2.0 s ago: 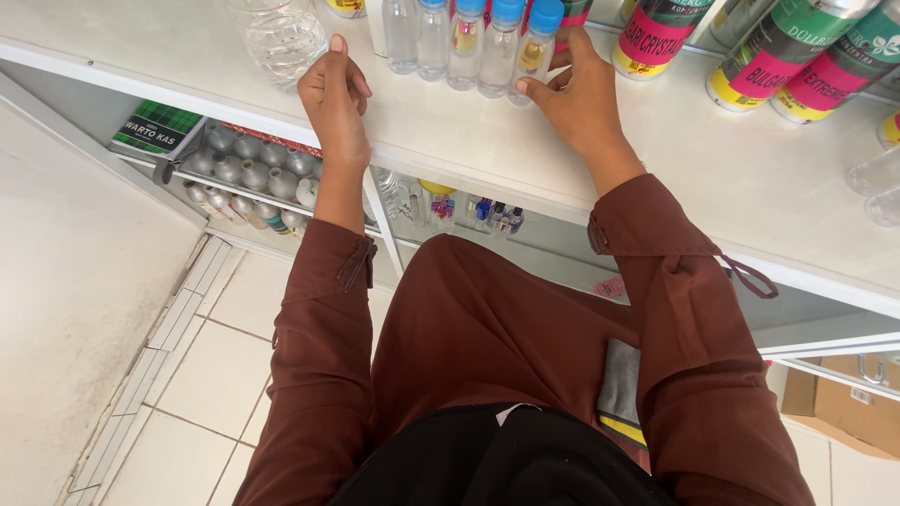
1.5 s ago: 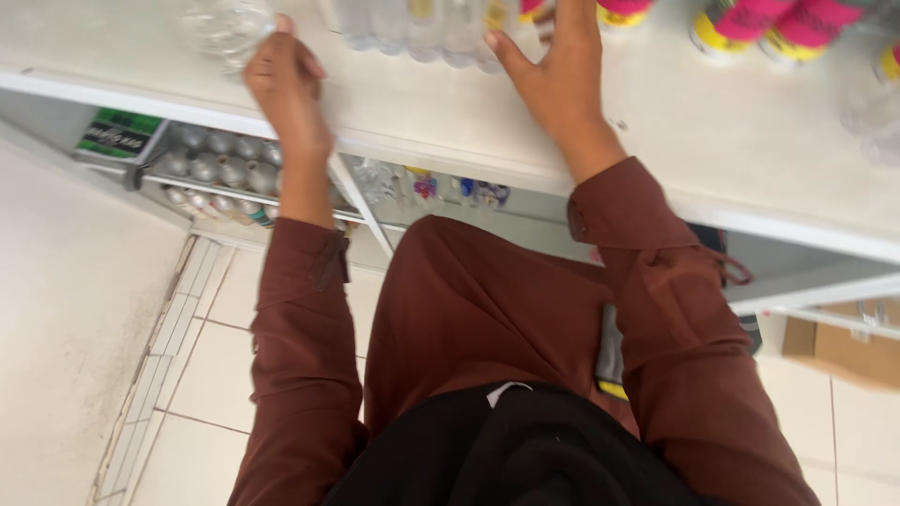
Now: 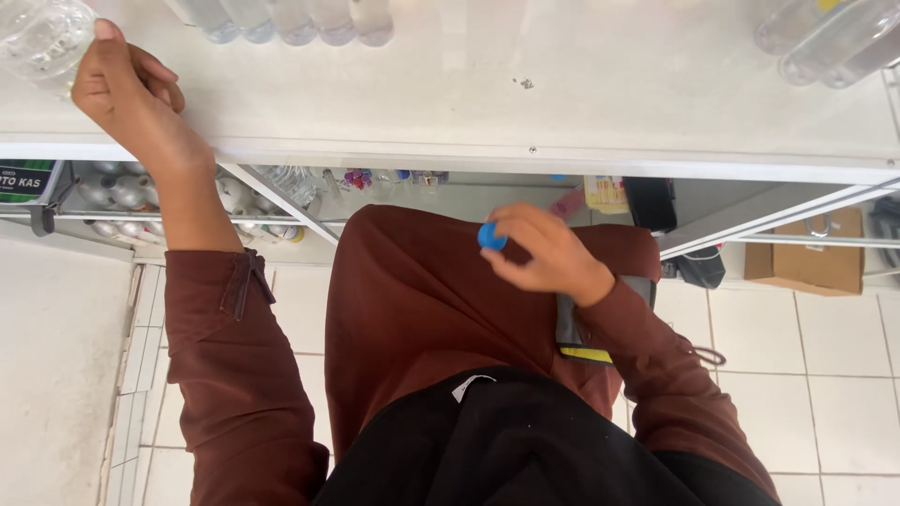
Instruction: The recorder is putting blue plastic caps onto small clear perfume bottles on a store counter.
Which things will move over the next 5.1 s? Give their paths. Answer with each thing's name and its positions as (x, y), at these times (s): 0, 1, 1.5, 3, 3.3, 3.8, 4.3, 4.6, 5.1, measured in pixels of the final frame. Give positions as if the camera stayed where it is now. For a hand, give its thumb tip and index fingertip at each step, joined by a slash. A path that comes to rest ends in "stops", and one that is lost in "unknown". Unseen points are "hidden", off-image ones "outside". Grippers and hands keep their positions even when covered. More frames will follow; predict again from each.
blue plastic cap: (491, 236) (566, 88) (566, 88) (555, 111) (647, 71) outside outside outside outside
small clear perfume bottle: hidden (850, 27) (875, 1) (601, 32) (601, 32) (601, 32) (604, 41) stops
right hand: (496, 239)/(504, 224) (822, 33)/(888, 19) (817, 17)/(897, 16) (550, 127)/(561, 117) (624, 88)/(658, 80) outside outside outside outside

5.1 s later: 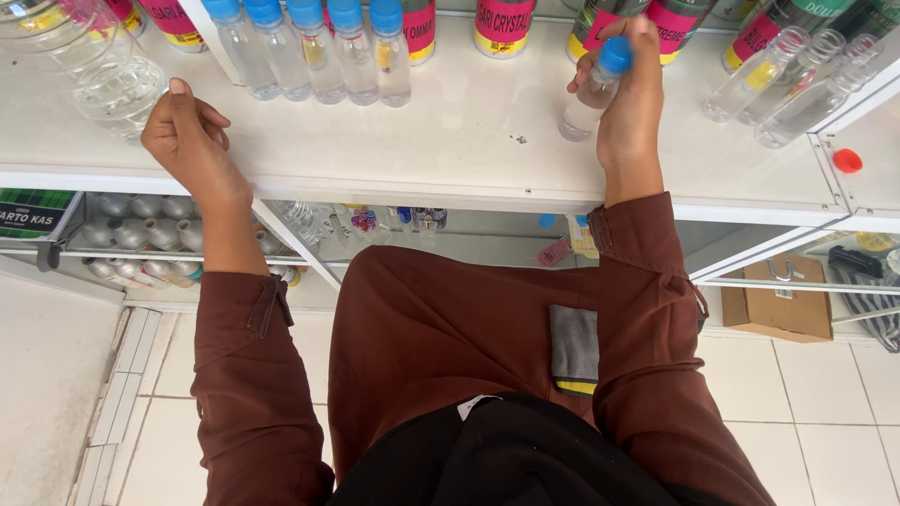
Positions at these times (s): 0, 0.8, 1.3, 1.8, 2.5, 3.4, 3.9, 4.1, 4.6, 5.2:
blue plastic cap: (615, 56) (612, 55) (602, 52) (592, 54) (244, 59) (204, 48) hidden hidden hidden (185, 21)
small clear perfume bottle: (589, 103) (577, 103) (581, 97) (574, 99) (260, 112) (225, 89) (245, 100) (227, 79) stops
left hand: (171, 80)/(208, 127) (172, 78)/(205, 123) (351, 106)/(354, 121) (580, 132)/(550, 73) (299, 135)/(241, 100) (247, 121)/(212, 96) (261, 124)/(211, 82) (253, 132)/(228, 116) (257, 183)/(230, 149) (259, 189)/(229, 158)
right hand: (641, 28)/(612, 40) (602, 41)/(618, 36) (642, 47)/(634, 24) (669, 55)/(651, 46) (666, 64)/(636, 61) (654, 67)/(625, 64) (685, 95)/(660, 84) (637, 204)/(628, 186) (553, 220)/(562, 211) (543, 241)/(541, 214)

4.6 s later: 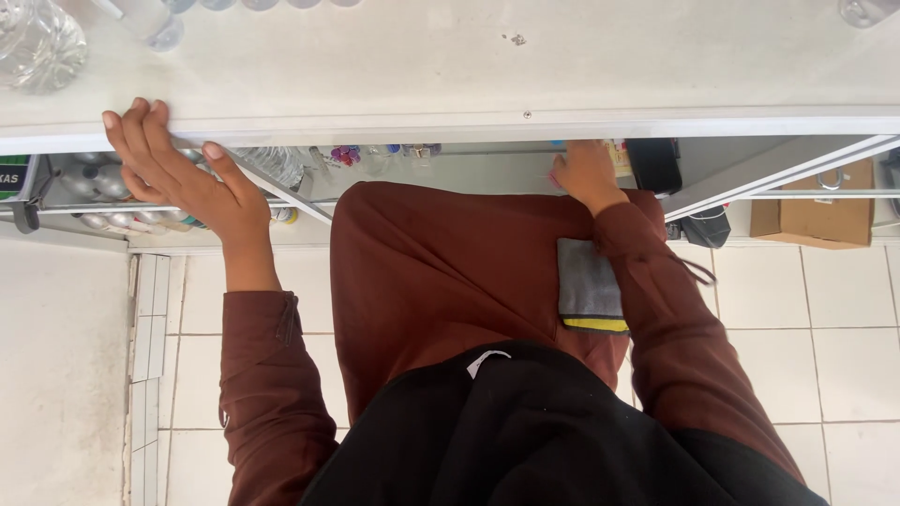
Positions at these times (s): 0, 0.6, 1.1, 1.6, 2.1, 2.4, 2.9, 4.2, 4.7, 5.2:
blue plastic cap: hidden hidden (455, 222) (559, 24) (553, 41) (541, 41) (541, 41) (541, 41) (541, 41) (494, 64)
small clear perfume bottle: outside outside outside outside outside outside outside (592, 7) outside outside
left hand: (199, 143)/(160, 104) (202, 150)/(161, 115) (197, 155)/(159, 120) (200, 153)/(161, 119) (202, 152)/(162, 117) (200, 152)/(158, 116) (206, 147)/(162, 111) (206, 155)/(163, 119) stops
right hand: (558, 154)/(568, 144) (548, 178)/(545, 147) (458, 235)/(464, 225) (548, 47)/outside (546, 66)/(568, 1) (554, 32)/outside outside outside (557, 41)/(559, 4) (504, 88)/(502, 78)

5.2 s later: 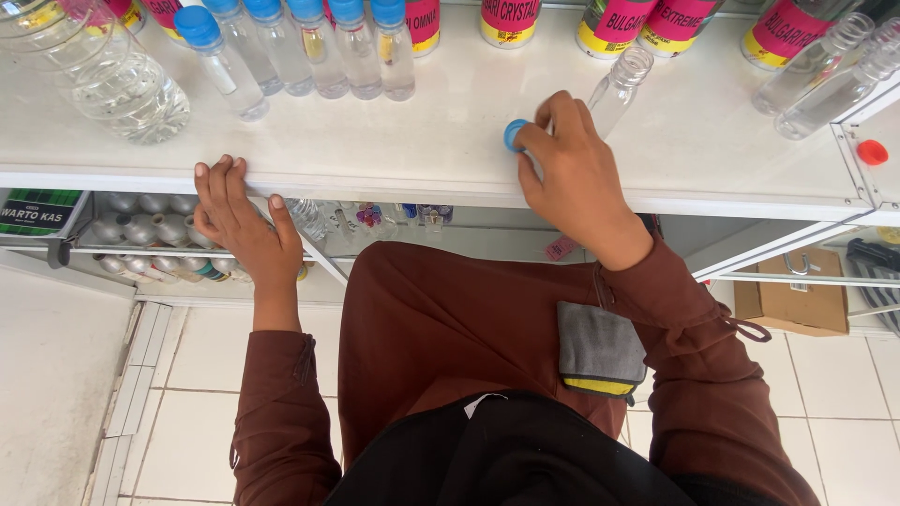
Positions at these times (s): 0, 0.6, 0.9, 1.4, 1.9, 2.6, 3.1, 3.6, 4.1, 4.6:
blue plastic cap: (517, 135) (677, 45) (641, 49) (628, 53) (623, 61) (624, 53) (558, 65) (355, 54) (230, 27) (239, 41)
small clear perfume bottle: (616, 93) (616, 93) (616, 93) (605, 104) (601, 108) (590, 107) (526, 120) (353, 109) (249, 78) (254, 75)
left hand: (270, 193)/(240, 163) (271, 191)/(239, 160) (271, 191)/(240, 162) (270, 190)/(238, 160) (270, 189)/(239, 159) (391, 169)/(370, 149) (545, 151)/(516, 85) (382, 126)/(337, 90) (283, 110)/(225, 93) (282, 109)/(230, 99)
right hand: (527, 153)/(528, 145) (659, 64)/(708, 42) (623, 63)/(664, 40) (659, 27)/(622, 23) (642, 33)/(618, 39) (626, 57)/(624, 44) (639, 64)/(577, 100) (614, 66)/(539, 105) (616, 72)/(543, 105) (622, 85)/(552, 110)

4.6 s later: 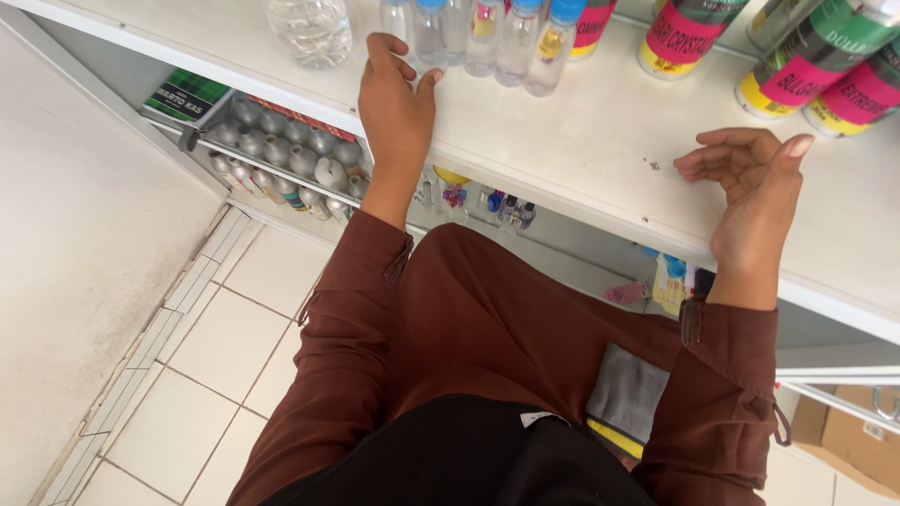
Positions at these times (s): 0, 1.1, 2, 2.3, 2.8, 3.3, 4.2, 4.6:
blue plastic cap: (430, 3) hidden outside stops
blue plastic cap: hidden hidden (648, 197) (682, 179) (682, 180) (682, 180) (682, 180) (688, 185)
small clear perfume bottle: outside outside outside outside outside outside (733, 128) (726, 129)
left hand: (440, 75)/(403, 53) (440, 68)/(414, 111) (453, 69)/(427, 112) stops
right hand: (810, 152)/(707, 155) (647, 264)/(655, 249) (642, 211)/(671, 179) (688, 186)/(746, 138) outside outside (706, 158)/(737, 126) (674, 188)/(746, 152)

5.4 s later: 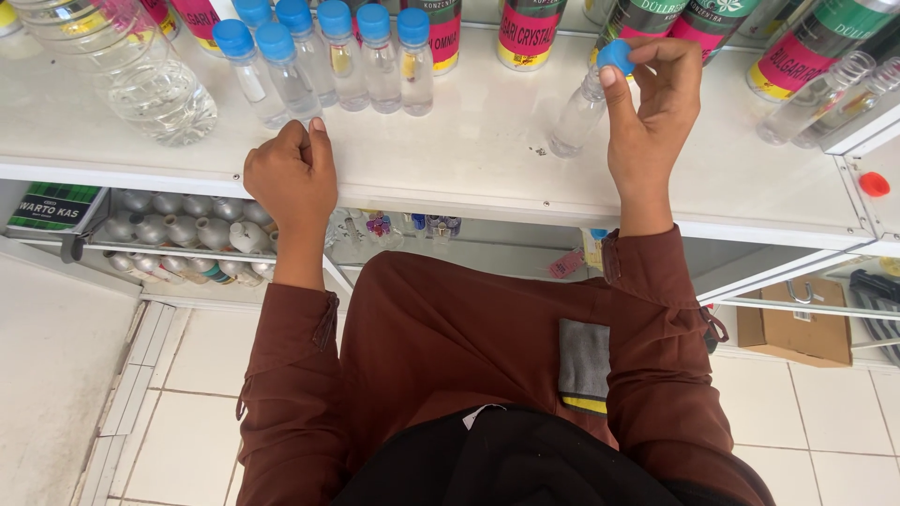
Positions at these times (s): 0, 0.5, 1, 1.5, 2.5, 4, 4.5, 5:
blue plastic cap: (616, 58) (609, 66) (599, 69) (595, 74) (457, 74) hidden hidden hidden
small clear perfume bottle: (579, 117) (575, 119) (575, 119) (571, 120) (443, 123) (345, 113) stops
left hand: (315, 120)/(307, 164) (315, 119)/(307, 164) (316, 120)/(309, 165) (314, 120)/(308, 163) (248, 103)/(209, 103) (292, 105)/(255, 115) (266, 103)/(245, 90) (272, 97)/(243, 98)
right hand: (607, 67)/(636, 62) (602, 70)/(634, 48) (610, 45)/(601, 47) (619, 53)/(584, 57) (447, 142)/(458, 109) (378, 255)/(373, 253) (597, 228)/(615, 218) (563, 247)/(577, 244)

